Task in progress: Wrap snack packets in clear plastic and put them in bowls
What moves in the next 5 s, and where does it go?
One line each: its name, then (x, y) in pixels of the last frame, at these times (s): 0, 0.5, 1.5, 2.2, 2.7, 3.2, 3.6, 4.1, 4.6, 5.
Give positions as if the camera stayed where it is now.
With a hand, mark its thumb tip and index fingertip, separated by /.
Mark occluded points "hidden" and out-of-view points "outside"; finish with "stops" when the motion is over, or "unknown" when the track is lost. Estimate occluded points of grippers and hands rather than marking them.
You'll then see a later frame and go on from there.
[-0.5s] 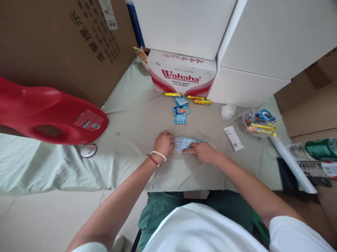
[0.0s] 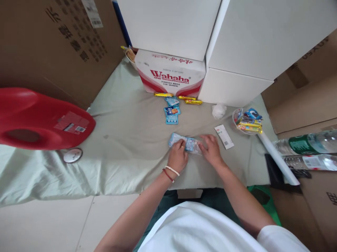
blue snack packet: (185, 143) (178, 140) (188, 145) (249, 118) (252, 118) stops
clear plastic wrap sheet: (186, 143) (178, 140) (187, 145) (249, 118) (251, 118) (251, 118) (251, 118) hidden hidden hidden
clear plastic wrap sheet: (219, 111) (219, 111) (219, 111) (219, 111) (217, 110) (212, 109) (191, 157) (170, 163) (182, 160) (186, 160)
small folded plastic wad: hidden hidden hidden hidden hidden hidden (204, 117) (212, 111) (214, 113) (214, 113)
left hand: (184, 151)/(187, 142) (184, 153)/(187, 146) (189, 159)/(194, 146) (139, 168)/(143, 169) (135, 173)/(138, 166) (134, 169)/(135, 166) (190, 158)/(189, 161) (171, 164)/(167, 167) (185, 163)/(181, 159) (175, 158)/(175, 159)
right hand: (196, 146)/(193, 143) (186, 139)/(186, 140) (192, 145)/(191, 144) (256, 118)/(255, 115) (223, 115)/(220, 115) (216, 113)/(215, 113) (199, 163)/(198, 161) (200, 118)/(199, 115) (185, 155)/(185, 153) (190, 156)/(190, 156)

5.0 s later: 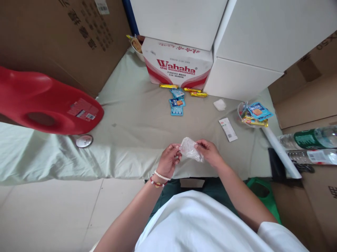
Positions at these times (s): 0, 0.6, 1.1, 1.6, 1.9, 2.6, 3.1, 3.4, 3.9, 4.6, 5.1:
clear plastic wrap sheet: (191, 149) (185, 147) (188, 146) (193, 150) (200, 154) (193, 151) (196, 151) (197, 153) (198, 158) (203, 155) (204, 155)
left hand: (181, 146)/(179, 148) (186, 147)/(185, 152) (189, 150)/(188, 152) (186, 152)/(185, 153) (188, 151)/(185, 151) (192, 154)/(187, 153) (193, 153)/(190, 158) (191, 154)/(188, 157) (201, 156)/(198, 150) (200, 154)/(198, 154) (194, 159)/(189, 152)
right hand: (194, 145)/(194, 146) (190, 152)/(189, 152) (189, 153)/(190, 152) (202, 145)/(202, 147) (209, 139)/(209, 144) (198, 149)/(200, 152) (204, 148)/(204, 149) (204, 147)/(204, 148) (201, 150)/(199, 153) (211, 146)/(208, 150) (220, 141)/(218, 144)

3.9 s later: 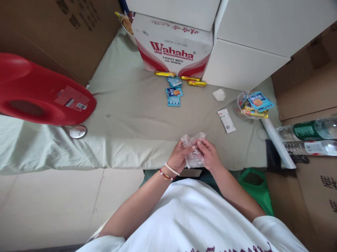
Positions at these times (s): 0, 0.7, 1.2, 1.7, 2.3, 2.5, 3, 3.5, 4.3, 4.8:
clear plastic wrap sheet: (194, 149) (199, 146) (201, 146) (202, 144) (187, 127) (189, 123) (188, 122) (186, 122) (186, 132) (180, 132)
left hand: (197, 147)/(194, 141) (196, 145)/(194, 145) (190, 150)/(186, 144) (189, 150)/(190, 142) (165, 118)/(162, 121) (169, 114)/(164, 116) (168, 123)/(163, 114) (172, 133)/(170, 135) (168, 126)/(164, 127) (162, 127)/(157, 118)
right hand: (197, 142)/(196, 144) (207, 137)/(205, 141) (217, 132)/(215, 136) (221, 132)/(220, 134) (210, 121)/(210, 127) (211, 121)/(211, 126) (211, 126)/(211, 125) (192, 134)/(189, 130) (202, 124)/(205, 128) (199, 131)/(194, 125)

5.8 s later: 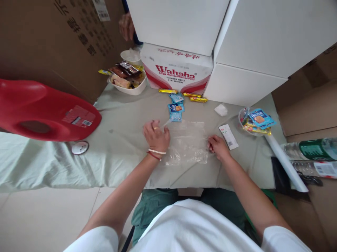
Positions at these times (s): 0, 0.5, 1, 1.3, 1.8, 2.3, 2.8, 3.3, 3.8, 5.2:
clear plastic wrap sheet: (186, 143) (187, 143) (176, 141) (176, 142) (176, 143) (176, 143) (189, 136) (188, 137) (190, 139) (199, 141)
white square bowl: (129, 81) (129, 81) (129, 81) (129, 81) (133, 78) (154, 98) (188, 68) (197, 86) (156, 119) (179, 123)
bunch of assorted snack packets: (126, 74) (126, 74) (126, 74) (126, 74) (128, 74) (148, 95) (182, 106) (174, 101) stops
left hand: (167, 128)/(162, 122) (177, 141)/(173, 129) (156, 127)/(153, 119) (171, 132)/(174, 124) (139, 96)/(136, 88) (150, 118)/(150, 121) (168, 90)/(168, 88) (166, 98)/(172, 96) (152, 127)/(154, 127) (163, 128)/(166, 123)
right hand: (207, 136)/(209, 141) (209, 135)/(208, 135) (185, 139)/(183, 130) (185, 140)/(183, 130) (184, 140)/(182, 131) (184, 139)/(182, 131) (185, 139)/(182, 130) (181, 147)/(170, 141) (179, 150)/(170, 145) (252, 131)/(248, 130)

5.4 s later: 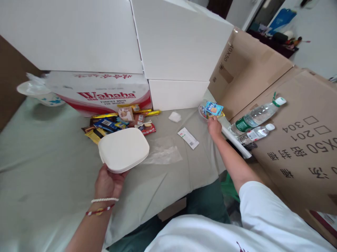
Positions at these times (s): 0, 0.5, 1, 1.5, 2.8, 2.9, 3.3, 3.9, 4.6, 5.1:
blue snack packet: (213, 109) (214, 92) hidden hidden hidden hidden hidden hidden hidden hidden
clear plastic wrap sheet: (163, 155) (163, 155) (163, 155) (163, 155) (154, 153) (155, 154) (157, 167) (152, 155) (157, 154) (161, 158)
white square bowl: (124, 150) (122, 150) (126, 151) (141, 136) (203, 118) stops
clear bowl of wrapped snacks: (210, 113) (213, 96) (208, 88) stops
left hand: (112, 159)/(115, 151) (117, 160)/(107, 146) (110, 163)/(112, 155) (110, 161)/(119, 165) (130, 157)/(133, 156) (131, 156)/(132, 156) (141, 172)/(136, 157) (118, 177)/(119, 173) (132, 159)/(132, 156) (130, 155)/(130, 155)
right hand: (210, 121)/(208, 121) (209, 102)/(210, 99) (167, 119)/(165, 122) (152, 128)/(156, 125) (156, 167)/(148, 169) (157, 171)/(149, 173) (142, 197)/(148, 198) (148, 157)/(145, 148) (145, 167)/(133, 161) (146, 169)/(133, 164)

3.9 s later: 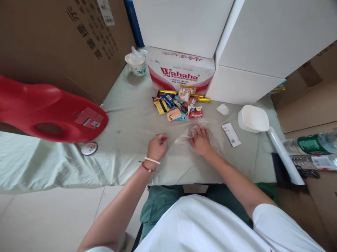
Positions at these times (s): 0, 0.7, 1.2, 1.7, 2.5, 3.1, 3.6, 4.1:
clear plastic wrap sheet: (194, 137) (197, 137) (198, 141) (197, 143) (192, 151) stops
small blue-patterned bowl with plastic wrap: (137, 63) (137, 63) (137, 63) (137, 63) (137, 63) (137, 64) (133, 73) (212, 100)
left hand: (169, 142)/(170, 139) (179, 133)/(179, 130) (177, 129)/(177, 130) unknown
right hand: (191, 136)/(190, 128) (188, 144)/(180, 135) (188, 145)/(180, 137) (181, 163)/(171, 160) (186, 161)/(179, 154) (169, 160)/(165, 148) (169, 159)/(165, 148) (172, 157)/(168, 149)

